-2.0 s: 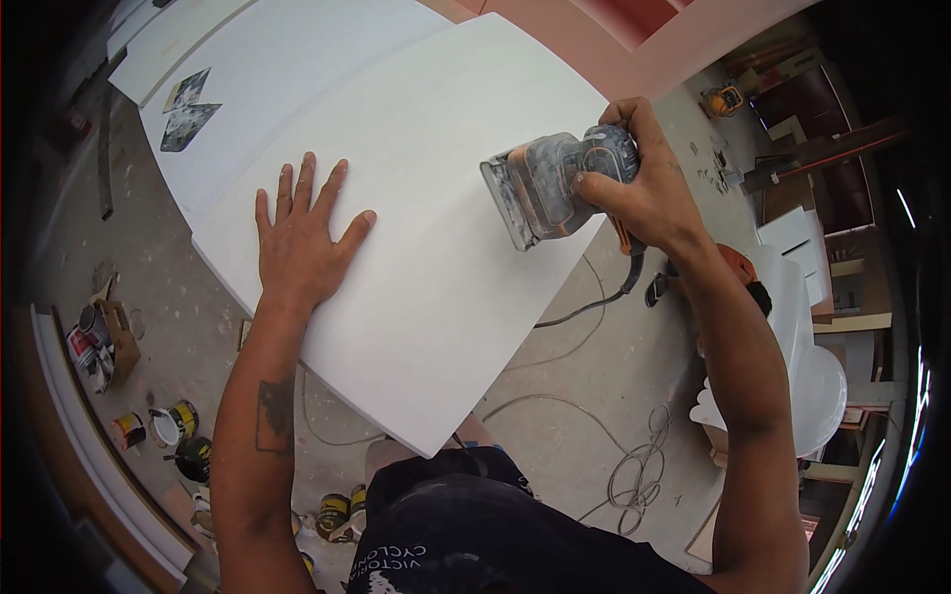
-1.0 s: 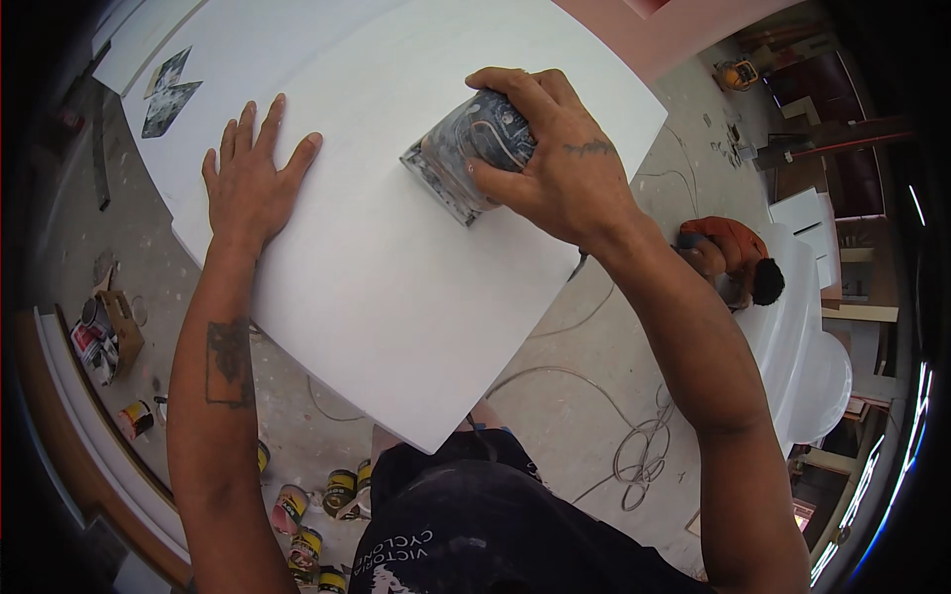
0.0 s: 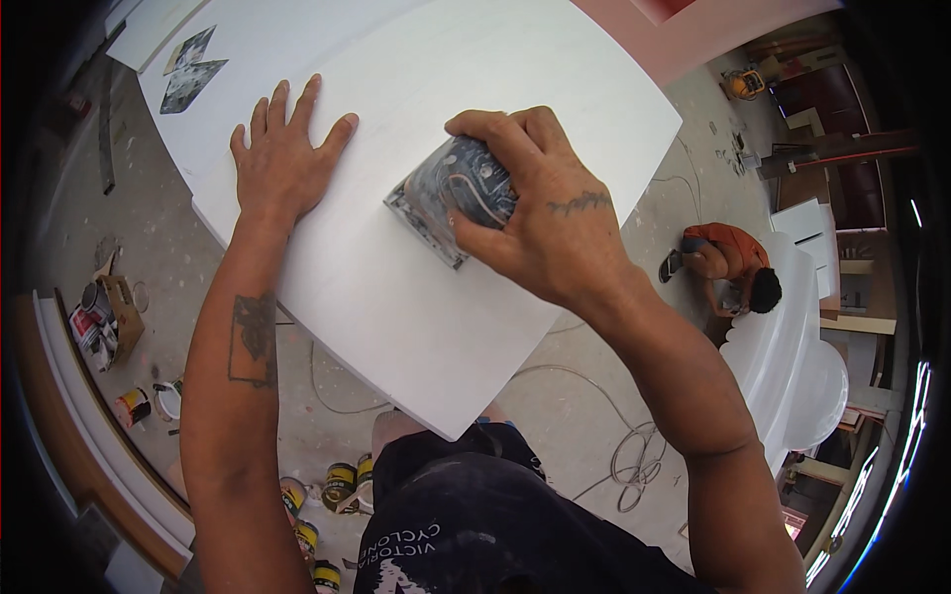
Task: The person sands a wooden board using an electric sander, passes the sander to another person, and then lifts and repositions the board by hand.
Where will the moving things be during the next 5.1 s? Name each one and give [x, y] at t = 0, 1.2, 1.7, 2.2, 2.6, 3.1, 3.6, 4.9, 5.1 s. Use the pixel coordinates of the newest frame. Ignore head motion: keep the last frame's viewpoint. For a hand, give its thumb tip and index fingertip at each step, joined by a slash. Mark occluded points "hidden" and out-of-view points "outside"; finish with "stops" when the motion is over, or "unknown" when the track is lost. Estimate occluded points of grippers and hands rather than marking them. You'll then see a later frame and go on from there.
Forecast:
grey and orange electric sander: [449, 199] [418, 227] [472, 180] [439, 206] [437, 188] [451, 190] [473, 176] [416, 224] [423, 198]
left hand: [345, 124]/[308, 82] [320, 116]/[307, 80] stops
right hand: [470, 215]/[463, 130] [437, 249]/[420, 165] [494, 188]/[493, 113] [461, 211]/[458, 131] [461, 203]/[460, 123] [470, 196]/[473, 116] [496, 176]/[500, 100] [439, 229]/[431, 147] [440, 210]/[439, 130]

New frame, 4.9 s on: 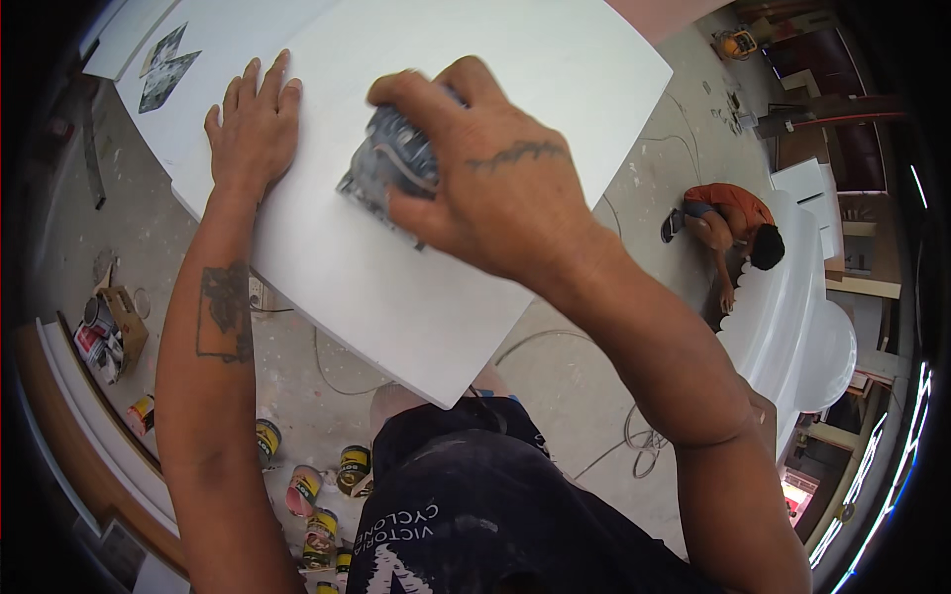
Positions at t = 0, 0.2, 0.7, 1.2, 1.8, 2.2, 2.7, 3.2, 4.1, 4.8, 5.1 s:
grey and orange electric sander: [391, 172] [397, 146] [543, 108] [565, 104] [559, 118] [355, 77] [410, 107] [403, 128] [414, 177] [553, 80] [481, 66]
left hand: [288, 87]/[278, 55] [286, 88]/[276, 55] [422, 234]/[379, 142] [429, 214]/[375, 126] [309, 117]/[271, 69] [313, 102]/[274, 59] [313, 97]/[281, 59] [315, 89]/[283, 53] [310, 87]/[286, 55] [321, 91]/[290, 59] [262, 108]/[232, 89]
right hand: [416, 176]/[401, 92] [417, 156]/[409, 76] [567, 110]/[572, 46] [589, 112]/[591, 52] [567, 250]/[542, 167] [542, 336]/[518, 261] [452, 123]/[450, 54] [446, 132]/[455, 62] [521, 205]/[527, 129] [578, 86]/[591, 38] [457, 115]/[464, 38]

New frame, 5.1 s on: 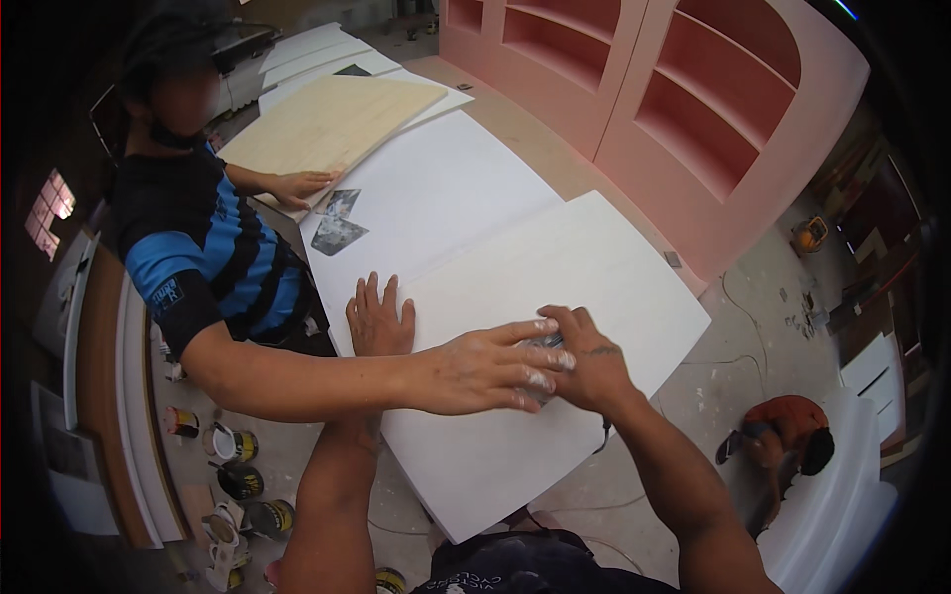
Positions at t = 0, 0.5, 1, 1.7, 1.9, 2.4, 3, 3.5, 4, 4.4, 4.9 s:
grey and orange electric sander: [545, 353] [449, 366] [413, 384] [338, 158] stops
left hand: [409, 305]/[390, 278] [373, 472]/[348, 454] [343, 510]/[317, 497] [468, 488]/[438, 462] [495, 467]/[474, 437] [456, 378]/[425, 338] [440, 373]/[409, 336] [438, 372]/[407, 336] unknown
right hand: [531, 370]/[548, 314] [487, 397]/[508, 337] [470, 434]/[489, 365] [505, 418]/[512, 377] [504, 416]/[512, 376] [517, 397]/[521, 361] [533, 319]/[543, 284] stops

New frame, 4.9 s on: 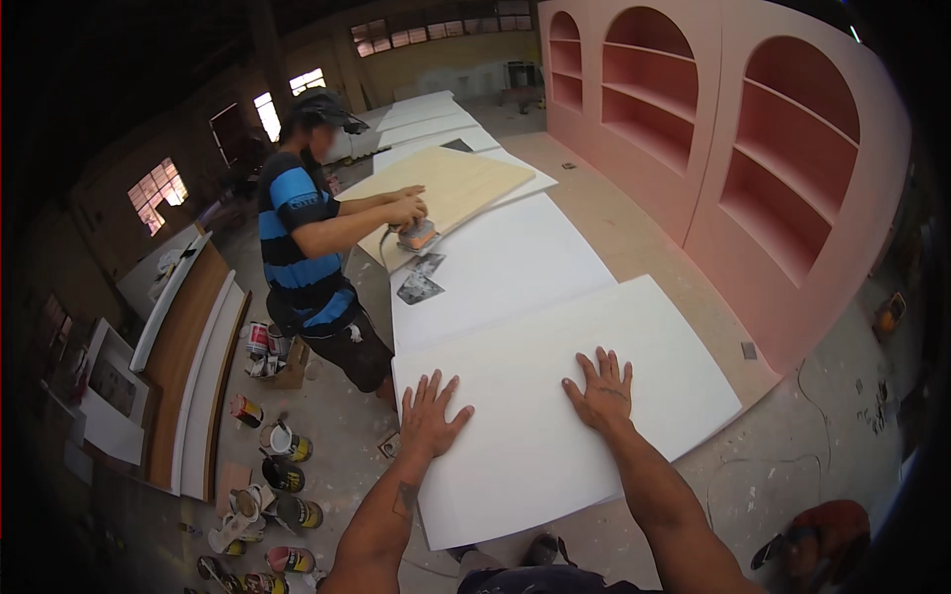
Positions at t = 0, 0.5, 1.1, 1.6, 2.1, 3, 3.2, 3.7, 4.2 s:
white painted wooden board: [556, 401] [556, 401] [556, 401] [556, 401] [556, 401] [565, 406] [565, 401] [566, 399] [556, 436]
left hand: [469, 410]/[452, 378] [445, 405]/[441, 376] unknown
right hand: [568, 382]/[583, 355] [450, 510]/[451, 461] [633, 338]/[660, 317] [486, 405]/[511, 370] [521, 501]/[554, 466] [714, 356]/[726, 350] [719, 362]/[728, 352] [728, 378]/[745, 372] [722, 434]/[744, 427]

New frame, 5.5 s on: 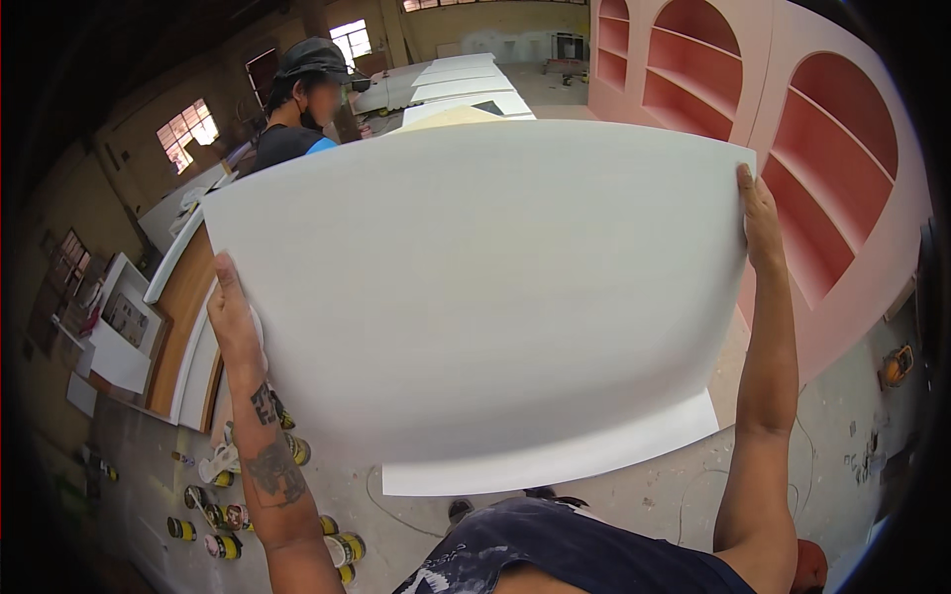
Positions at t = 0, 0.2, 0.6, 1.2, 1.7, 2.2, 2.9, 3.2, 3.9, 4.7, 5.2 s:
white painted wooden board: [498, 282] [500, 341] [500, 375] [493, 337] [503, 350] [516, 351] [544, 361] [545, 351] [543, 345] [538, 350] [521, 362]
left hand: [213, 260]/[256, 260] [253, 289]/[279, 309] [274, 312]/[304, 337] [238, 299]/[281, 311] [260, 319]/[289, 326] [319, 376]/[334, 391] [284, 374]/[295, 369] [315, 353]/[319, 332] [473, 205]/[479, 204] [277, 400]/[298, 397] [306, 402]/[323, 416]
right hand: [744, 163]/[723, 170] [687, 185]/[680, 210] [686, 228]/[676, 245] [768, 214]/[747, 220] [791, 250]/[767, 250] [789, 274]/[771, 276] [766, 287]/[759, 290] [724, 328]/[771, 278] [736, 340]/[790, 282] [741, 334]/[792, 281] [728, 360]/[730, 339]

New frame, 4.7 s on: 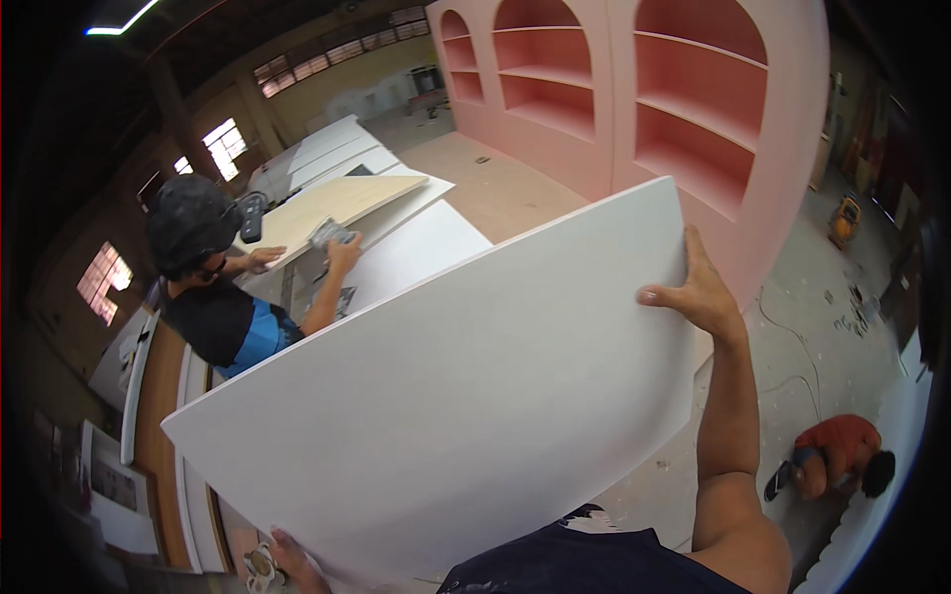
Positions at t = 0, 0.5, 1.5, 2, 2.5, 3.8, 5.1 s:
white painted wooden board: [468, 394] [459, 410] [495, 443] [498, 431] stops
left hand: [267, 528]/[286, 519] [290, 521]/[311, 527] [369, 525]/[369, 548] [394, 500]/[360, 486] [484, 486]/[458, 452] [374, 516]/[349, 497] [477, 500]/[444, 475]
right hand: [638, 300]/[674, 222] [645, 323]/[641, 301] [618, 352]/[638, 345] [554, 406]/[566, 358] [504, 418]/[501, 375] unknown

